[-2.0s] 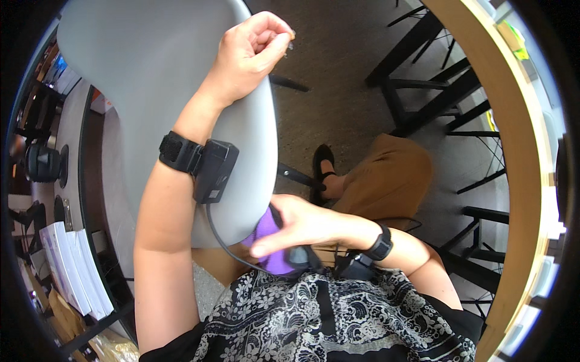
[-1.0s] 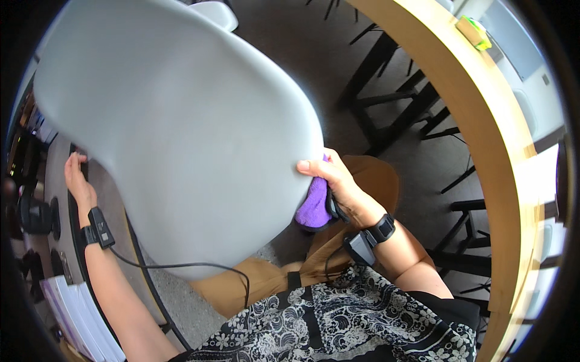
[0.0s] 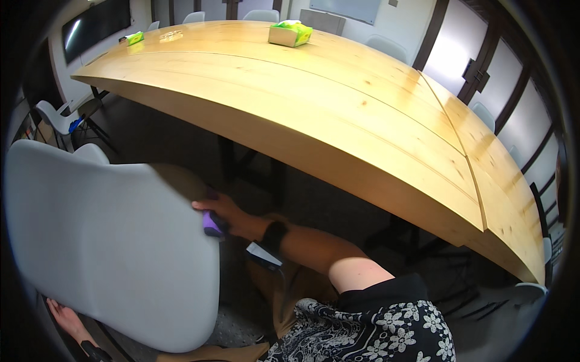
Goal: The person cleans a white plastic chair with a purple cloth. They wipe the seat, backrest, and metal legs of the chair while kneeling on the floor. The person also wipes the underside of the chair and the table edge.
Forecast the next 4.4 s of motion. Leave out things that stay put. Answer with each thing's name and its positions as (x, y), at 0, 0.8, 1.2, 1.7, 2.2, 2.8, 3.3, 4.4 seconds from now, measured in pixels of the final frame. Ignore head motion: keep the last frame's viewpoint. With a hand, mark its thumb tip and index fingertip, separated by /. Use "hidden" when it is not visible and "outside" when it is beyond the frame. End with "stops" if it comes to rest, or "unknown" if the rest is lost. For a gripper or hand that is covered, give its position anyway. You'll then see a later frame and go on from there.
white plastic chair: (118, 240) (117, 232) (114, 234) (113, 236) (135, 243) (135, 245) (127, 244) (114, 259)
purple cloth with dark trim: (213, 222) (212, 199) (228, 194) (229, 201) (241, 268) (250, 264) (253, 293) (258, 296)
left hand: (48, 302)/(48, 291) (50, 292)/(51, 286) (49, 282)/(53, 281) (47, 276)/(53, 277) (38, 257)/(42, 257) (39, 253)/(42, 248) (40, 233)/(45, 230) (44, 268)/(47, 262)
right hand: (195, 203)/(193, 201) (218, 218)/(202, 188) (223, 202)/(211, 183) (225, 203)/(218, 188) (229, 253)/(225, 249) (246, 249)/(239, 250) (240, 275)/(238, 281) (246, 281)/(240, 283)

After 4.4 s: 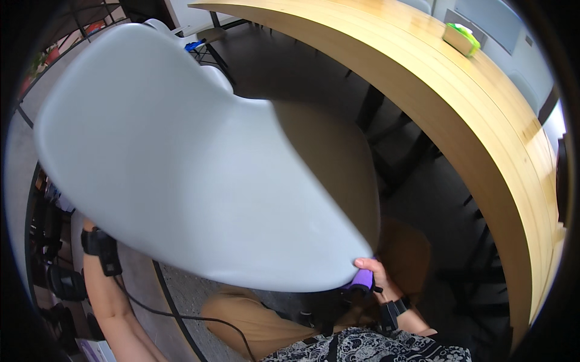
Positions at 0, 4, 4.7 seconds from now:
white plastic chair: (208, 172) (314, 272) (306, 232)
purple cloth with dark trim: (362, 281) (432, 306) (408, 311)
right hand: (360, 260)/(347, 258) (429, 314)/(434, 298) (420, 286)/(410, 284)

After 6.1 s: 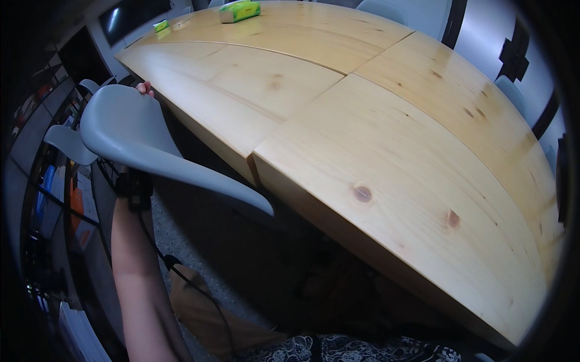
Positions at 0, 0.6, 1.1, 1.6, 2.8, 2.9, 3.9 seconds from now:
white plastic chair: (172, 158) (237, 144) stops
purple cloth with dark trim: hidden (336, 231) (308, 264) (304, 312) outside outside hidden
left hand: (125, 101)/(132, 94) (128, 129)/(133, 122) (243, 237)/(248, 232) (290, 278)/(293, 277) outside outside unknown
right hand: (365, 211)/(357, 210) (352, 213)/(339, 210) (307, 242)/(299, 236) (301, 280)/(291, 284) outside outside unknown

